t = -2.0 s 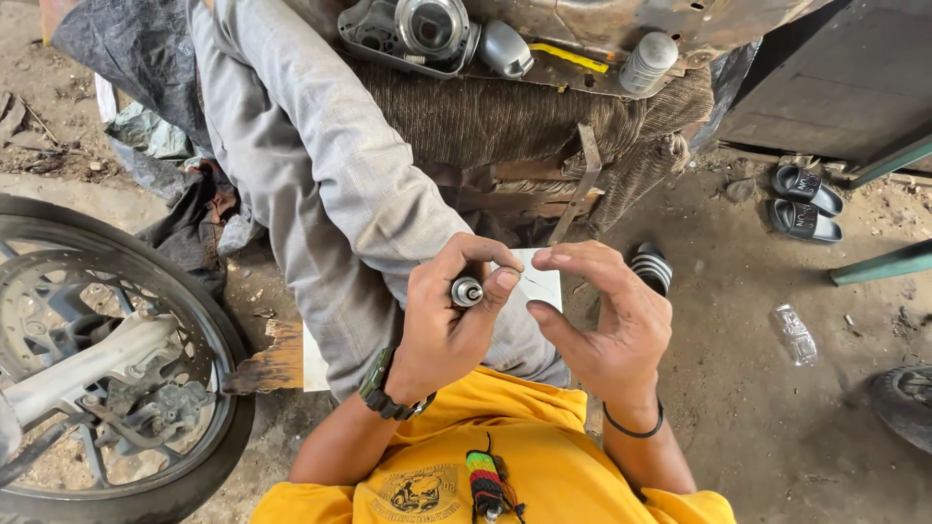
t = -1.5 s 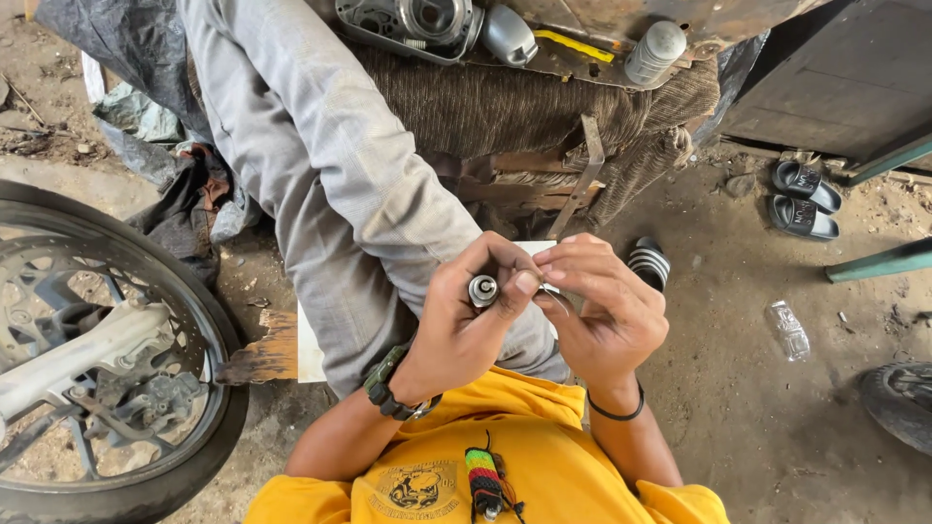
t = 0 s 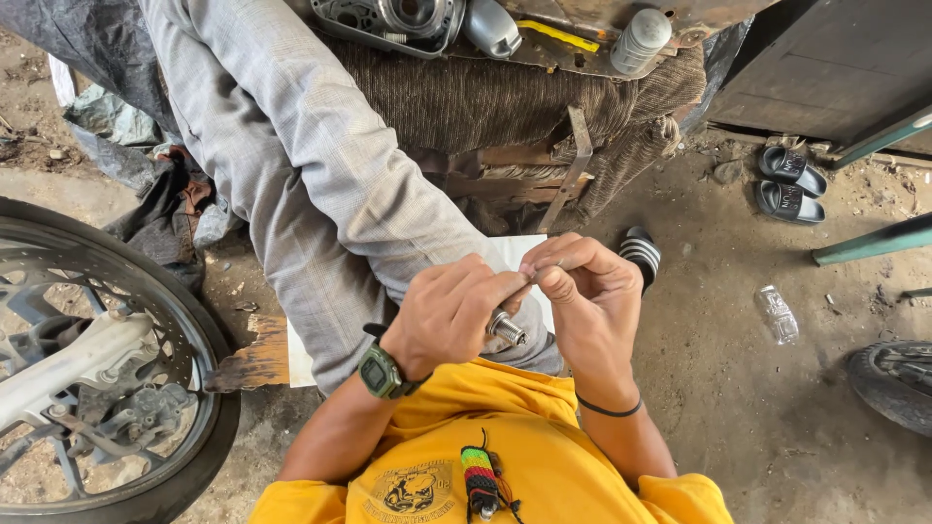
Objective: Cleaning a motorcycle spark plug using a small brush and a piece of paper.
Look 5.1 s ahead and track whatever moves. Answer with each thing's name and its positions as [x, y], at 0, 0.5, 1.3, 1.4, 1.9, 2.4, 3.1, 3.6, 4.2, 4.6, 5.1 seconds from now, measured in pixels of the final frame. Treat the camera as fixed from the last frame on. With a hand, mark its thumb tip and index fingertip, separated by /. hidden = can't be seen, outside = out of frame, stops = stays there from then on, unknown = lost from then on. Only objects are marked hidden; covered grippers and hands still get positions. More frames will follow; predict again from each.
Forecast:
spark plug: [505, 327] [478, 280] [458, 285] [458, 285] [447, 290] [449, 233] [418, 220] [415, 229] [448, 280] [462, 296] [459, 287]
short thin wire: [529, 277] [521, 257] [504, 254] [499, 253] [491, 252] [498, 220] hidden hidden hidden hidden hidden
left hand: [527, 286]/[529, 276] [506, 261]/[505, 254] [485, 257]/[487, 244] [485, 258]/[488, 245] [474, 256]/[481, 251] [488, 210]/[493, 217] [449, 202]/[448, 190] [449, 208]/[459, 197] [507, 264]/[508, 248] [512, 272]/[507, 272] [513, 275]/[509, 276]
right hand: [542, 266]/[541, 276] [522, 260]/[528, 249] [508, 258]/[515, 236] [509, 259]/[514, 248] [539, 243]/[538, 277] [525, 219]/[521, 222] [547, 35]/[542, 72] [600, 65]/[586, 93] [495, 264]/[498, 262] [508, 277]/[517, 255] [513, 283]/[517, 264]

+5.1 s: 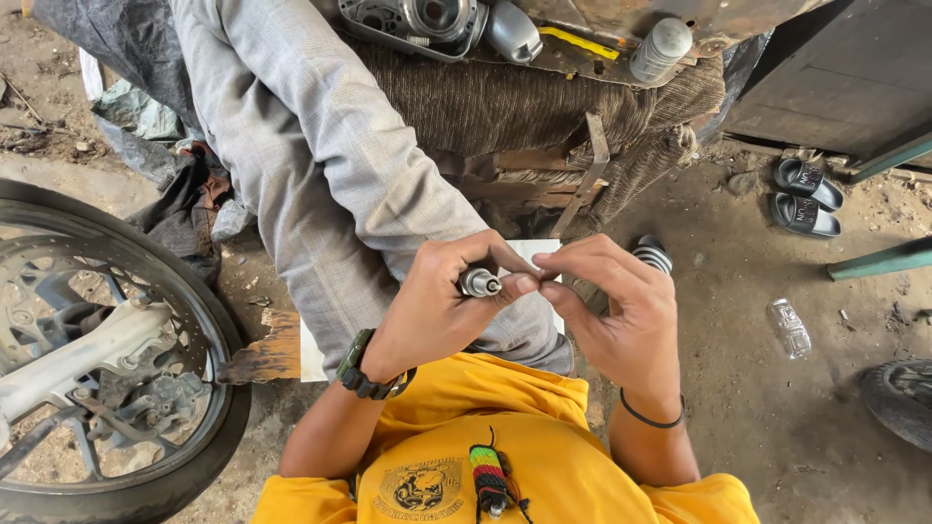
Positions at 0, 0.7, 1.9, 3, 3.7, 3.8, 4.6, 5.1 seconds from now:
spark plug: [481, 284] [506, 284] [527, 292] [536, 286] stops
left hand: [535, 273]/[531, 274] [536, 298]/[537, 262] [531, 301]/[544, 274] [538, 284]/[551, 265] [547, 285]/[553, 267] [544, 283]/[549, 270] [535, 266]/[545, 261] [528, 279]/[536, 266]
right hand: [535, 281]/[539, 263] [559, 292]/[562, 288] [553, 293]/[559, 297] [566, 287]/[570, 292] [564, 282]/[566, 289] [562, 284]/[564, 291] [560, 290]/[560, 298] [568, 292]/[569, 302]

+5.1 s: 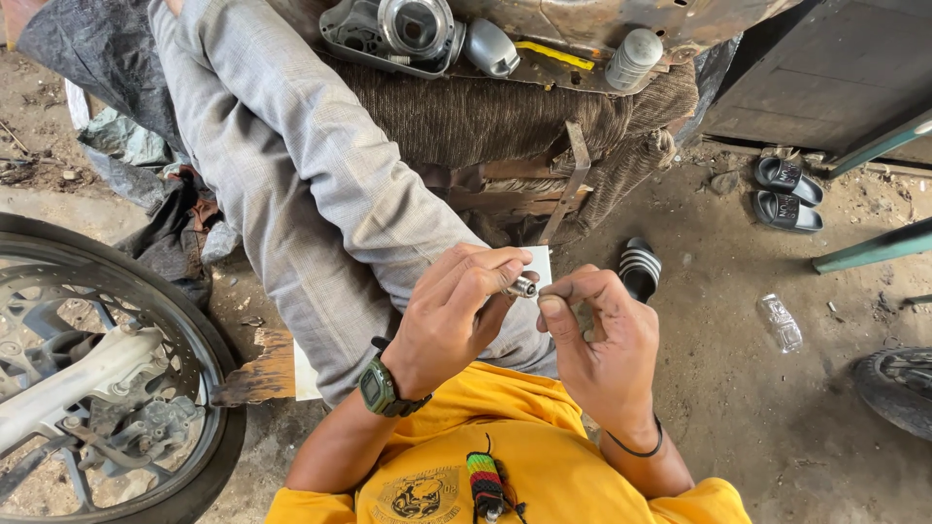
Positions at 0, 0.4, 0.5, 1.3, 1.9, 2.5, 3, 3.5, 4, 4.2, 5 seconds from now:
spark plug: [521, 287] [525, 289] [527, 289] [523, 287] [507, 279] [475, 291] [456, 280] [482, 293] [480, 291] [483, 291] [472, 295]
short thin wire: [539, 294] [547, 288] [549, 289] [543, 290] [544, 286] [539, 278] [549, 274] [536, 277] stops
left hand: [511, 285]/[517, 271] [535, 286]/[540, 269] [537, 290]/[544, 268] [531, 284]/[535, 270] [525, 276]/[522, 263] [533, 286]/[533, 267] [506, 267]/[512, 264] [530, 277]/[537, 275] [531, 276]/[534, 277] [532, 277]/[537, 276] [532, 288]/[538, 272]
right hand: [549, 296]/[552, 305] [553, 283]/[557, 285] [557, 280]/[561, 286] [551, 289]/[549, 297] [552, 287]/[548, 296] [556, 275]/[551, 291] [562, 267]/[555, 282] [545, 270]/[542, 272] [541, 271]/[541, 272] [541, 266]/[543, 269] [541, 277]/[536, 262]

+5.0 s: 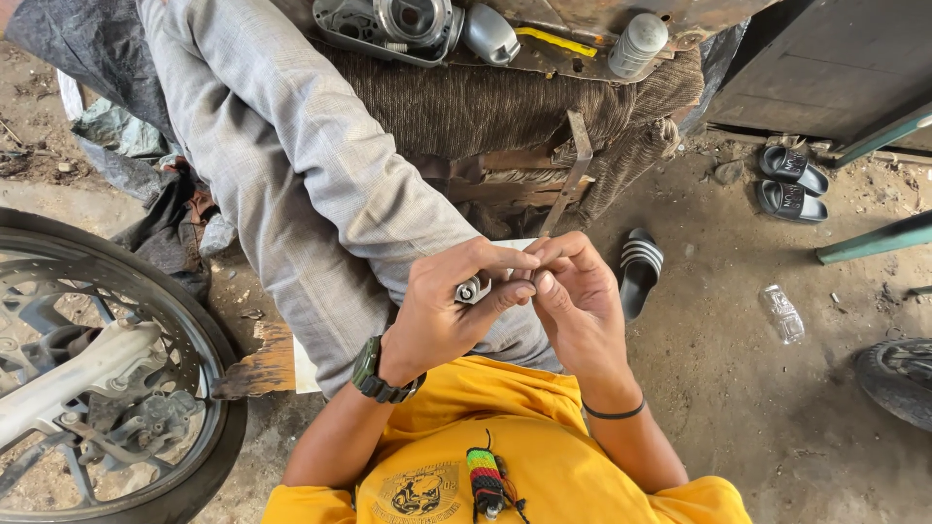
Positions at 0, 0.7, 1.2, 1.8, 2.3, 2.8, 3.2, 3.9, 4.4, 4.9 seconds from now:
spark plug: [470, 291] [463, 290] [461, 294] [464, 299] [461, 276] [458, 271] [463, 267] [483, 285] [493, 311] [460, 280]
short thin wire: [533, 272] [536, 275] [530, 273] [535, 271] [529, 273] [514, 277] [511, 278] [518, 267] [517, 271] [505, 263]
left hand: [532, 284]/[537, 268] [528, 279]/[538, 272] [522, 271]/[532, 263] [523, 277]/[535, 269] [521, 272]/[525, 272] [515, 267]/[516, 280] [508, 273]/[503, 291] [508, 271]/[510, 266] [501, 267]/[501, 277] [499, 265]/[502, 266]
right hand: [540, 273]/[536, 257] [544, 277]/[543, 265] [525, 283]/[537, 266] [532, 277]/[539, 275] [530, 274]/[539, 272] [517, 278]/[518, 278] [515, 279]/[515, 278] [521, 264]/[528, 268] [517, 276]/[520, 284] [499, 278]/[511, 261]

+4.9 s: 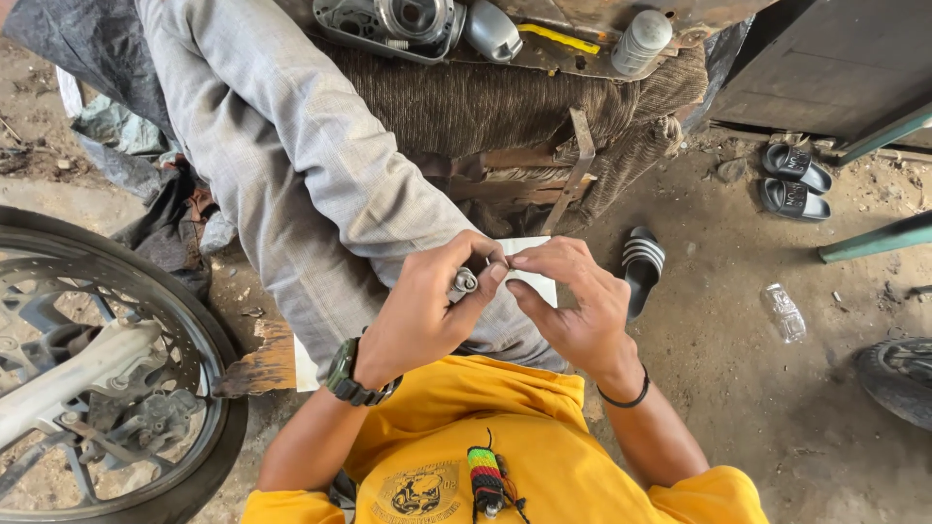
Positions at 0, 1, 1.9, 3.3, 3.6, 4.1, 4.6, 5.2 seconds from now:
spark plug: [463, 282] [471, 309] [469, 315] [475, 317] [476, 318] [477, 280] [487, 280] [502, 273]
short thin wire: [508, 265] [512, 277] [512, 283] [515, 279] [515, 280] [508, 278] [503, 283] [514, 277]
left hand: [502, 267]/[506, 268] [489, 268]/[500, 265] [497, 277]/[506, 272] [505, 282]/[512, 277] [504, 277]/[509, 279] [497, 295]/[485, 259] [495, 293]/[488, 271] [490, 264]/[491, 270]
right hand: [503, 280]/[514, 264] [523, 276]/[512, 277] [520, 278]/[506, 285] [519, 276]/[524, 281] [519, 274]/[525, 280] [514, 278]/[525, 282] [512, 274]/[510, 284] [522, 274]/[526, 283]

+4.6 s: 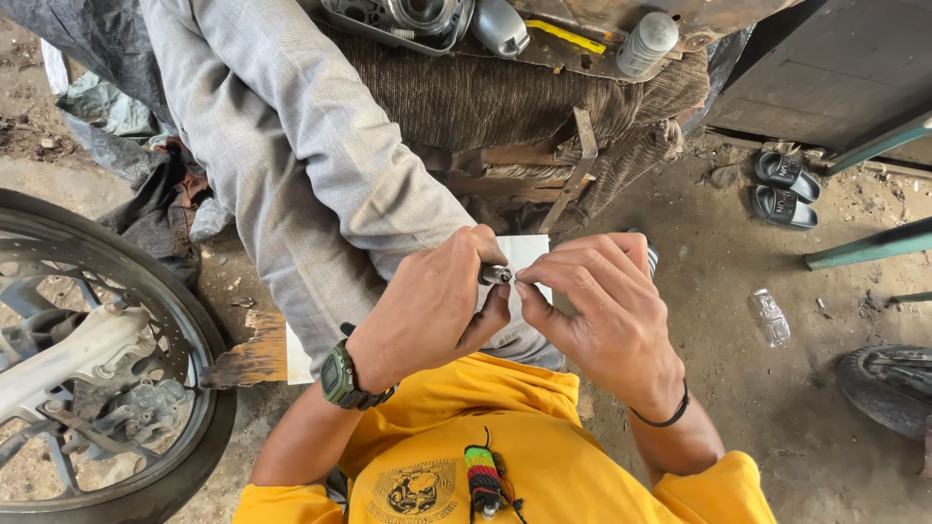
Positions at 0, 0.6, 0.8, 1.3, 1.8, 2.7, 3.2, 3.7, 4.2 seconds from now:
spark plug: [495, 274] [512, 267] [517, 270] [526, 275] [538, 284] [525, 271] [519, 177] [562, 158] [490, 166]
short thin wire: [514, 277] [524, 271] [529, 277] [539, 279] [546, 275] [544, 274] hidden hidden hidden
left hand: [502, 287]/[497, 264] [501, 257]/[502, 263] [504, 258]/[510, 265] [529, 277]/[529, 258] [534, 287]/[541, 269] [532, 283]/[538, 256] [528, 192]/[516, 166] [565, 165]/[551, 145] [474, 137]/[503, 164]
right hand: [523, 268]/[522, 278] [532, 268]/[537, 278] [532, 273]/[537, 281] [538, 274]/[546, 281] [550, 268]/[553, 273] [556, 273]/[562, 278] [562, 185]/[562, 185] [571, 208]/[620, 137] [611, 162]/[612, 140]

